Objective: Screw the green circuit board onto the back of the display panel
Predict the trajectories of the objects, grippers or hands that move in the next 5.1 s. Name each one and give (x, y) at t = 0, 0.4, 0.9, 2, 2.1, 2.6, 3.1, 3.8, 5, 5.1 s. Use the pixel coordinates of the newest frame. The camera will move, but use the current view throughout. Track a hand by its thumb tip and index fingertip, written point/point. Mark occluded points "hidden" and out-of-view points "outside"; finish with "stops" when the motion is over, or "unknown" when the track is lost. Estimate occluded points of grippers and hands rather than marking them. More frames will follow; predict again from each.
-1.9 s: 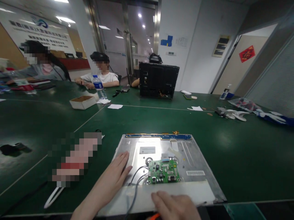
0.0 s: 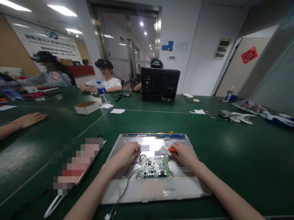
orange and black screwdriver: (173, 150) (172, 149) (148, 145) (171, 174) (171, 171) (170, 175) (178, 163) (172, 169) (184, 154) (185, 154)
left hand: (103, 153)/(105, 156) (107, 153)/(111, 153) (106, 150)/(109, 152) (105, 157)/(110, 151) (105, 157)/(110, 151) (105, 156)/(109, 150) (105, 157)/(107, 155) (108, 164)/(110, 159) unknown
right hand: (139, 152)/(138, 152) (140, 152)/(138, 152) (115, 151)/(114, 150) (136, 167)/(131, 165) (135, 168)/(132, 164) (135, 169)/(131, 167) (139, 168)/(134, 159) (133, 180)/(129, 159) (145, 156)/(142, 150) (146, 156)/(143, 150)

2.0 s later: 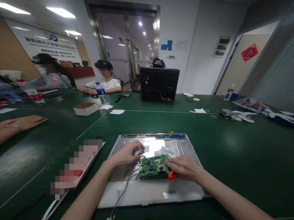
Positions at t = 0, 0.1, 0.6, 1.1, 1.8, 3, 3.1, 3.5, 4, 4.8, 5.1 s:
orange and black screwdriver: (173, 175) (172, 172) (171, 176) (179, 164) (173, 170) (185, 155) (186, 155) (186, 155) (182, 151) (176, 145) (176, 145)
left hand: (105, 158)/(110, 152) (105, 158)/(110, 152) (105, 158)/(109, 152) (105, 159)/(107, 156) (108, 166)/(110, 161) unknown
right hand: (137, 169)/(131, 166) (136, 169)/(132, 165) (135, 170)/(131, 169) (139, 169)/(134, 160) (133, 182)/(129, 160) (146, 156)/(143, 151) (147, 156)/(143, 151) (147, 156)/(145, 153) unknown

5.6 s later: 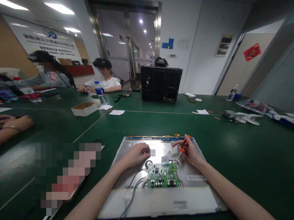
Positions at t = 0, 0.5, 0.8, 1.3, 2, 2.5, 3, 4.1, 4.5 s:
left hand: (115, 156)/(115, 157) (114, 156)/(115, 157) (112, 157)/(115, 157) (114, 156)/(115, 158) (114, 153)/(114, 155) (113, 150)/(113, 153) (115, 153)/(113, 153) (117, 166)/(118, 166) (117, 166)/(117, 165)

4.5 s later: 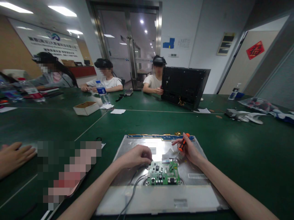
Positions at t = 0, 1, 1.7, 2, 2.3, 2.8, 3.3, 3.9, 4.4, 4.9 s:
orange and black screwdriver: (181, 148) (176, 134) (156, 142) (155, 143) (153, 145) (153, 145) (152, 145) (150, 147) stops
right hand: (148, 134)/(141, 146) (133, 141)/(135, 138) (122, 148)/(119, 132) (123, 148)/(118, 132) (121, 149)/(117, 135) (120, 150)/(114, 136) (120, 151)/(114, 136) (118, 152)/(111, 136) (118, 149)/(111, 137) (119, 148)/(112, 138)

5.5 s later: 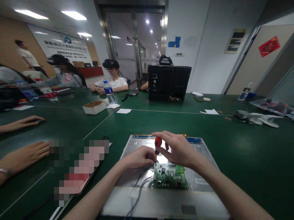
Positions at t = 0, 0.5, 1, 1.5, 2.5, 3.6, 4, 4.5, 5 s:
right hand: (125, 149)/(118, 138) (127, 149)/(118, 138) (127, 150)/(118, 137) (125, 150)/(120, 138) (123, 151)/(125, 145) stops

